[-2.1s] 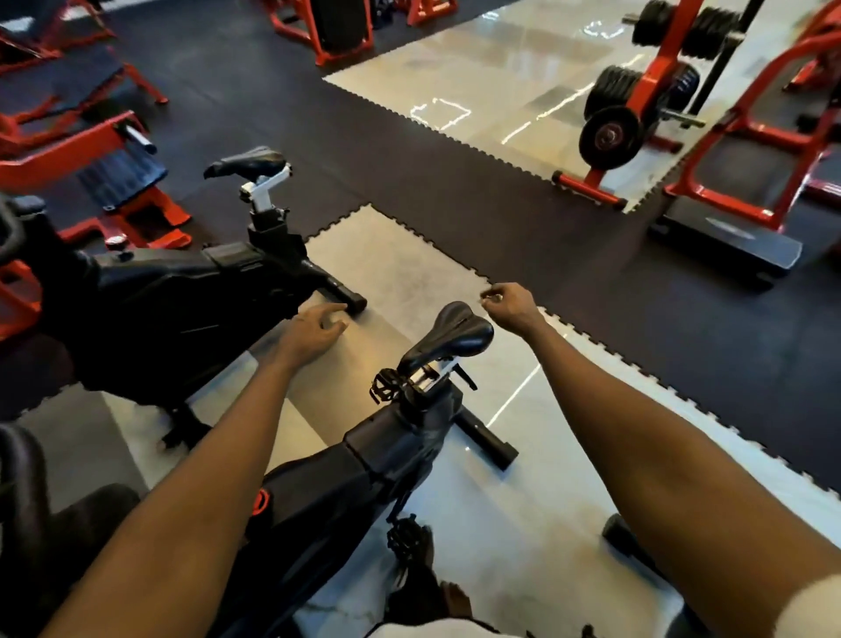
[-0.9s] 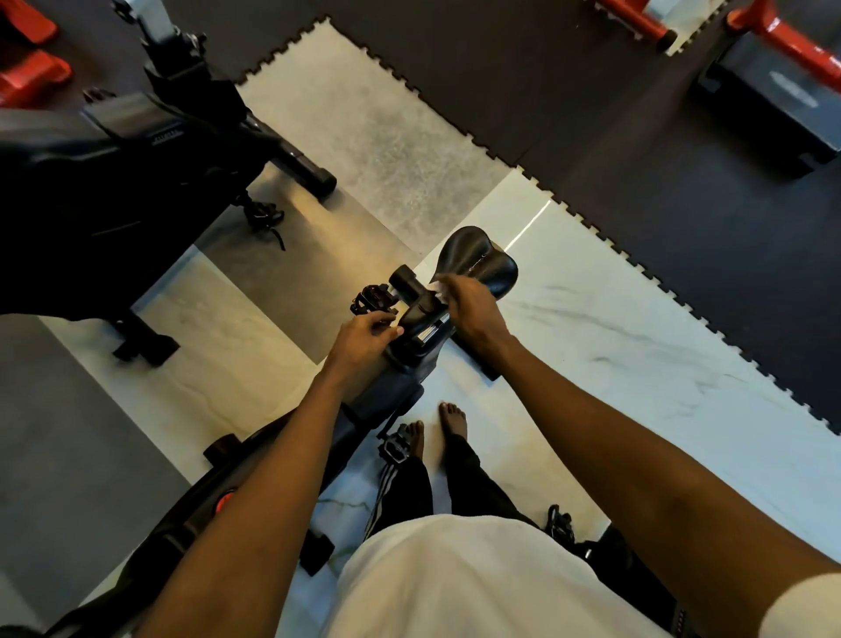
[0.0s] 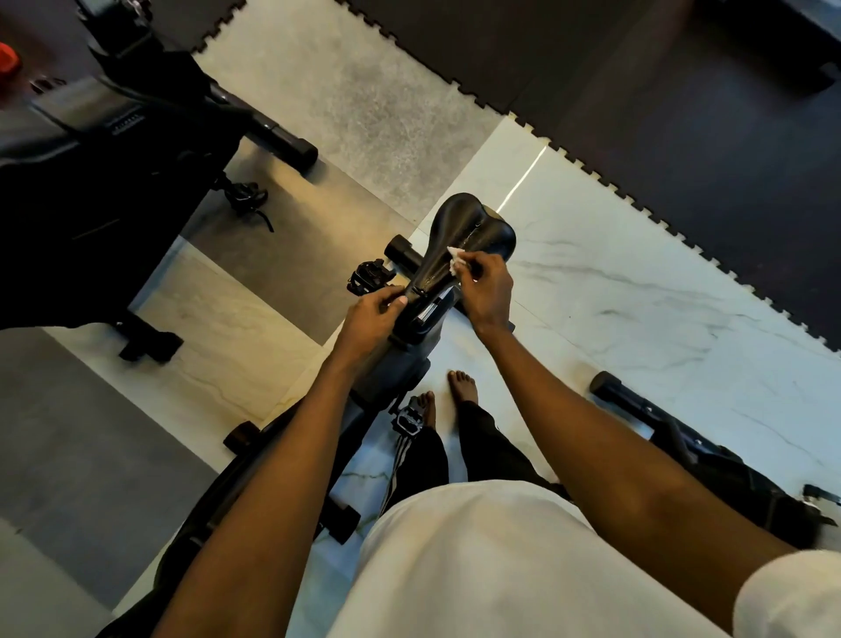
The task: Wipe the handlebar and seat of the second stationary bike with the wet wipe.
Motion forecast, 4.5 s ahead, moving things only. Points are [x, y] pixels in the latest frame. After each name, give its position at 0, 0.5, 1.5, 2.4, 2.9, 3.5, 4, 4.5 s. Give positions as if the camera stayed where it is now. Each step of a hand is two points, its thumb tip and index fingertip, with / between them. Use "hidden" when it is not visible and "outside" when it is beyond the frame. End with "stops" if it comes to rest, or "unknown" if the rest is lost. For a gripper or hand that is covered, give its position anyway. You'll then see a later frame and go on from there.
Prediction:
small white wet wipe: [457, 259] [488, 249] [503, 246] [495, 242] [478, 225] [462, 240] [478, 230] [477, 217]
left hand: [402, 301]/[404, 289] [424, 297]/[419, 270] [430, 291]/[417, 266] [438, 286]/[414, 273] [436, 288]/[413, 275] [435, 292]/[399, 289] [467, 276]/[421, 317] [510, 255]/[464, 275]
right hand: [458, 266]/[461, 261] [490, 252]/[490, 252] [502, 249]/[499, 245] [498, 243]/[493, 242] [487, 226]/[480, 222] [481, 254]/[464, 243] [497, 232]/[478, 230] [504, 220]/[479, 217]

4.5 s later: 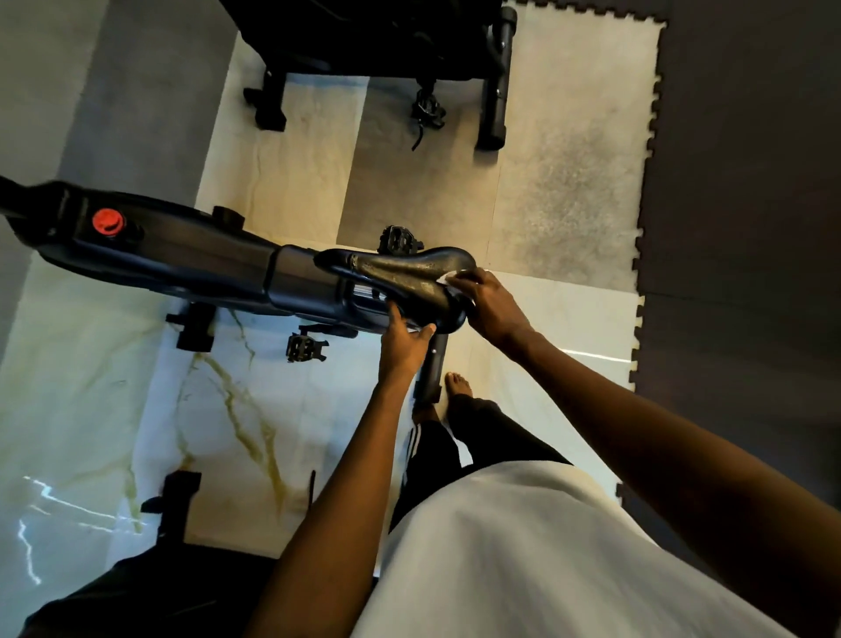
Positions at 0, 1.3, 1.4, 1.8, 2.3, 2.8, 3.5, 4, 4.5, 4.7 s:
small white wet wipe: [449, 278] [413, 265] [413, 267] [456, 247] [447, 241] [433, 248] [423, 254] [448, 201] outside outside
left hand: [432, 327]/[397, 298] [439, 312]/[401, 306] [438, 310]/[400, 306] [440, 308]/[404, 312] [443, 300]/[405, 312] [443, 302]/[406, 313] [442, 301]/[403, 311] [410, 297]/[385, 307] [222, 59]/[185, 51] outside
right hand: [461, 304]/[451, 280] [432, 273]/[414, 267] [431, 272]/[412, 267] [459, 247]/[450, 247] [453, 238]/[450, 244] [439, 243]/[426, 246] [435, 250]/[420, 251] [450, 205]/[434, 201] outside outside

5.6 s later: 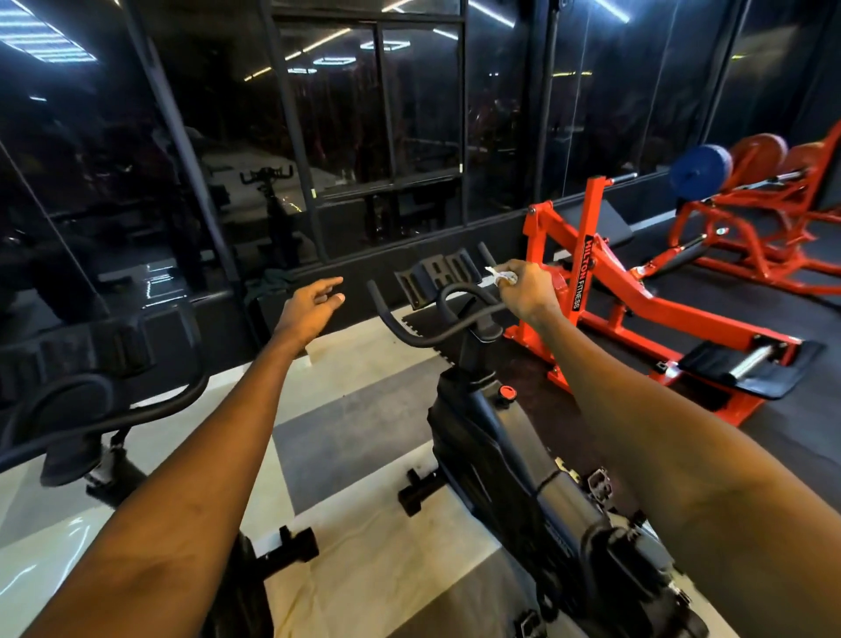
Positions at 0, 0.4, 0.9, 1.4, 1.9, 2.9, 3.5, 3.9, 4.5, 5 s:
small white wet wipe: [502, 276] [482, 264] [454, 310] [435, 331] [434, 332] [415, 328] [413, 329] [410, 329] [399, 319] [387, 304]
left hand: [343, 299]/[342, 281] [368, 275]/[368, 262] [385, 313]/[388, 303] [399, 336]/[405, 326] [399, 338]/[404, 327] [385, 320]/[392, 314] [377, 307]/[386, 298] [376, 304]/[385, 291] [372, 296]/[385, 289] [365, 283]/[377, 278]
right hand: [501, 281]/[493, 274] [485, 270]/[477, 265] [459, 317]/[455, 316] [436, 335]/[433, 332] [439, 337]/[437, 329] [405, 336]/[416, 331] [403, 338]/[412, 330] [403, 335]/[410, 330] [393, 322]/[400, 320] [383, 308]/[389, 305]

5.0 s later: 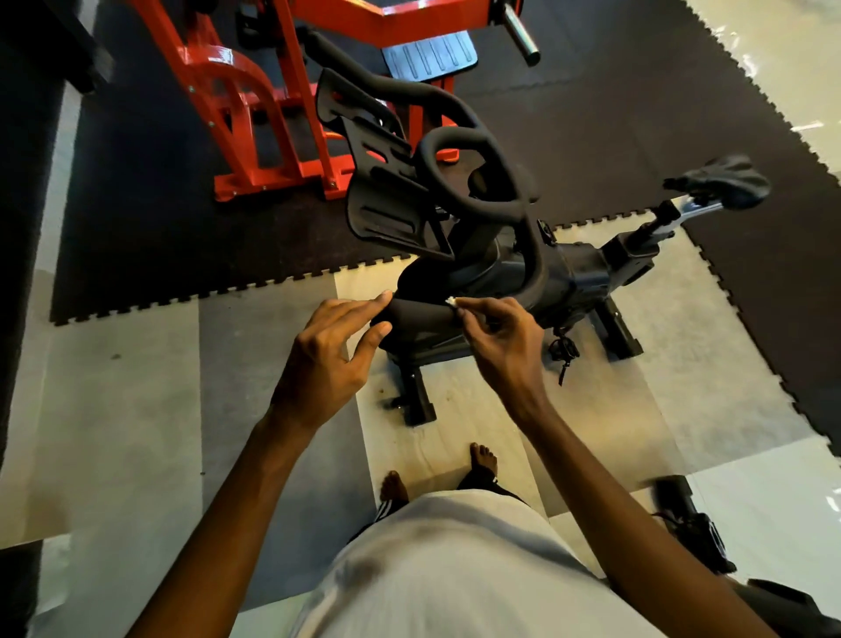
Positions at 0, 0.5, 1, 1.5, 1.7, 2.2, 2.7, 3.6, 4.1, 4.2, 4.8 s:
small white wet wipe: [452, 303] [443, 317] [390, 320] [483, 308] [507, 298] [541, 265] [540, 233] [522, 204] [522, 195] [528, 202] [509, 211]
left hand: [384, 324]/[373, 287] [376, 321]/[377, 288] [351, 298]/[369, 281] [434, 325]/[445, 298] [454, 318]/[457, 293] [505, 320]/[491, 297] [541, 297]/[521, 286] [543, 277]/[519, 270] [547, 241]/[511, 244] [548, 239]/[512, 245] [541, 233]/[509, 238]
right hand: [468, 316]/[465, 299] [448, 329]/[448, 311] [397, 350]/[398, 318] [496, 323]/[493, 306] [515, 313]/[510, 297] [553, 285]/[544, 263] [553, 252]/[544, 235] [541, 220]/[525, 203] [542, 199]/[524, 198] [547, 201]/[528, 204] [514, 200]/[502, 209]

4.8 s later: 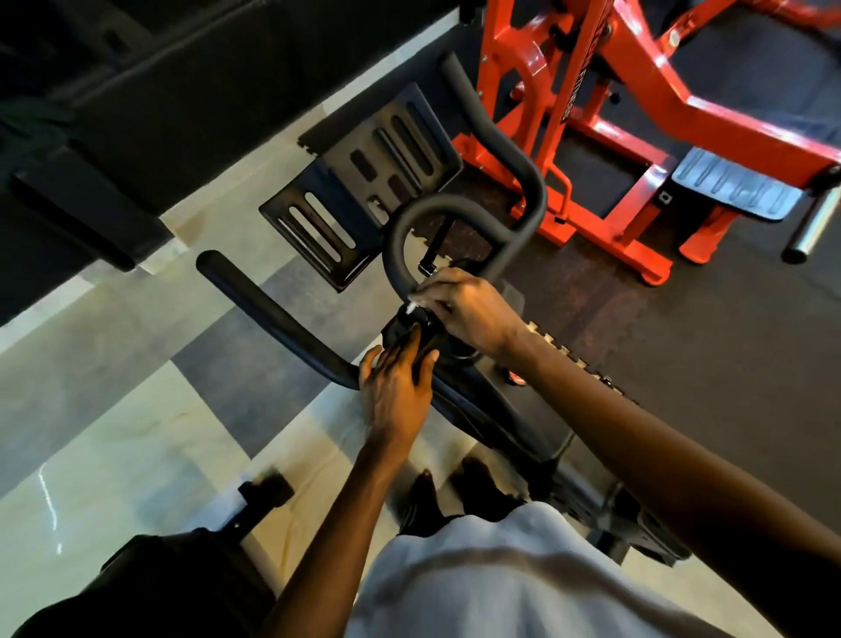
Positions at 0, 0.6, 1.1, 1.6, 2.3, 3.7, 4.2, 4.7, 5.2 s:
small white wet wipe: [414, 305] [390, 272] [399, 232] [412, 212] [480, 210] [504, 225] [487, 291] [502, 301] [478, 268]
left hand: [428, 352]/[412, 330] [431, 331]/[412, 314] [435, 307]/[392, 287] [436, 302]/[392, 272] [443, 304]/[399, 273] [458, 331]/[405, 302] [459, 327]/[405, 301] [464, 321]/[406, 294] [464, 321]/[405, 295]
right hand: [427, 302]/[412, 298] [408, 271]/[391, 267] [416, 232]/[400, 223] [416, 213]/[403, 207] [489, 217]/[474, 209] [514, 233]/[498, 226] [497, 309]/[485, 301] [512, 309]/[498, 303] [482, 260]/[471, 258]

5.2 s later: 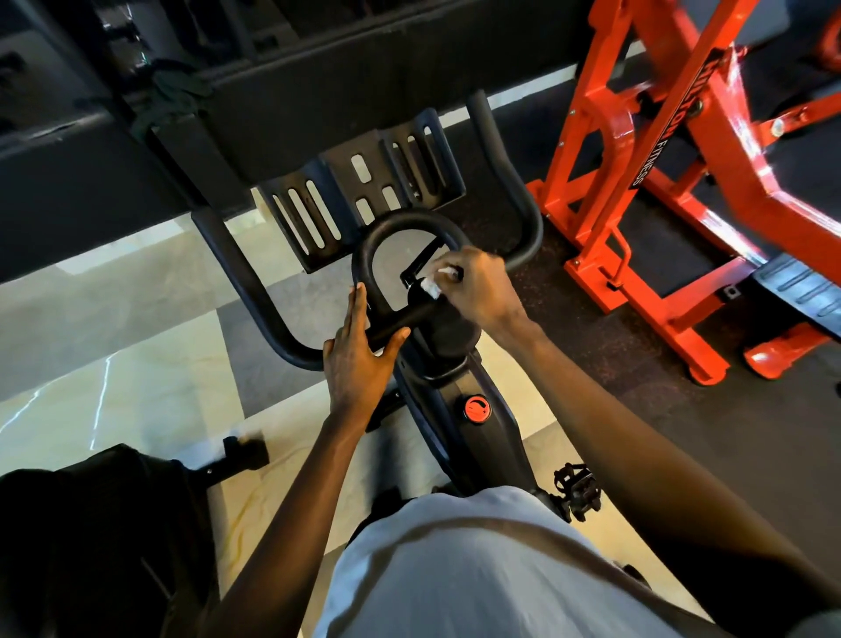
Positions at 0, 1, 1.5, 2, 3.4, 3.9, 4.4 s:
small white wet wipe: [432, 284] [511, 251] [542, 221] [537, 200] [494, 140] [489, 122] [483, 102]
left hand: [405, 330]/[358, 290] [462, 301]/[452, 262] [498, 277]/[491, 250] [505, 273]/[493, 252] [486, 254]/[473, 225] stops
right hand: [437, 278]/[428, 273] [514, 259]/[506, 249] [548, 232]/[536, 217] [542, 212]/[532, 196] [501, 151]/[492, 137] [496, 128]/[490, 112] [490, 112]/[488, 96]

